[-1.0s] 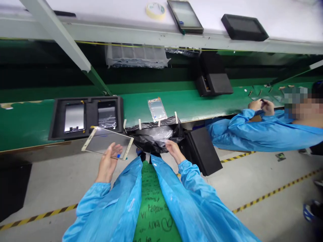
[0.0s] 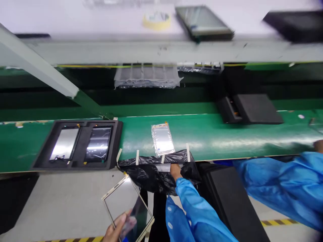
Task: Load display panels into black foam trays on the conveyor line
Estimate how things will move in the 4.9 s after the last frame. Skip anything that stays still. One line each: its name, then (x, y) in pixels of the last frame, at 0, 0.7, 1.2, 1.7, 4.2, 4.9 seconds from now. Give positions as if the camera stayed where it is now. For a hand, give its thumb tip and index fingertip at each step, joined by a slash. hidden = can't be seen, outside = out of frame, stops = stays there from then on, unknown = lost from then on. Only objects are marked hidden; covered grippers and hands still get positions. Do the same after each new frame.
gold-edged glass touch panel: (128, 210) (222, 78) (200, 31) stops
black foam tray: (256, 108) (256, 108) (256, 108) (256, 108) (269, 112) (300, 102)
black foam tray with panels: (230, 110) (230, 110) (230, 110) (230, 110) (240, 114) (247, 111)
left hand: (125, 215)/(131, 213) outside/(145, 214) (116, 224)/(127, 204) (122, 222)/(129, 206) (241, 106)/(231, 109) (236, 106)/(234, 106)
right hand: (164, 164)/(165, 164) (265, 77)/(258, 63) outside (156, 156)/(161, 144) (280, 120)/(277, 126) (307, 110)/(305, 110)

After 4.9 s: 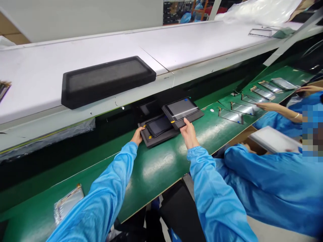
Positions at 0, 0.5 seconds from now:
black foam tray with panels: (157, 128) (144, 152)
left hand: (144, 129)/(145, 128) (123, 166)/(123, 166)

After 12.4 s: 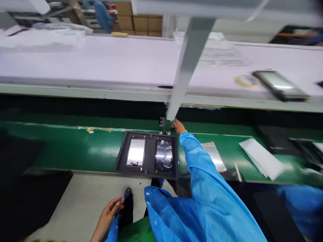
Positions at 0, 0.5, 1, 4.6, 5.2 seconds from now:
empty black foam tray: hidden hidden hidden (130, 171) (148, 153)
right hand: (176, 128)/(173, 123) (173, 123)/(172, 123) unknown

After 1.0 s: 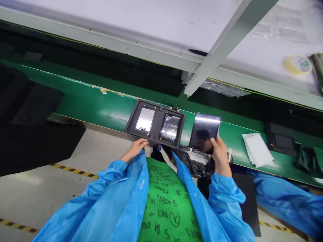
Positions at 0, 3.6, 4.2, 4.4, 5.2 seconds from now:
empty black foam tray: hidden (141, 134) (156, 123) (155, 124) (152, 125)
left hand: (148, 143)/(147, 142) (114, 131)/(113, 130) (135, 120)/(134, 117) (134, 122)/(134, 118) (132, 127)/(128, 122)

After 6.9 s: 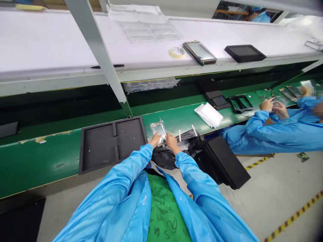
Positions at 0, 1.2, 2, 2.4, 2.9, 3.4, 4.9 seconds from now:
gold-edged glass touch panel: (158, 132) (136, 172) (121, 201) (140, 203) (174, 182) (166, 181) (159, 161)
clear protective film: hidden (145, 155) hidden hidden hidden (178, 182) hidden
right hand: (166, 137)/(165, 134) (149, 154)/(152, 153) (105, 207)/(120, 195) (115, 206)/(124, 197) (179, 174)/(172, 168) (175, 179)/(177, 177) unknown

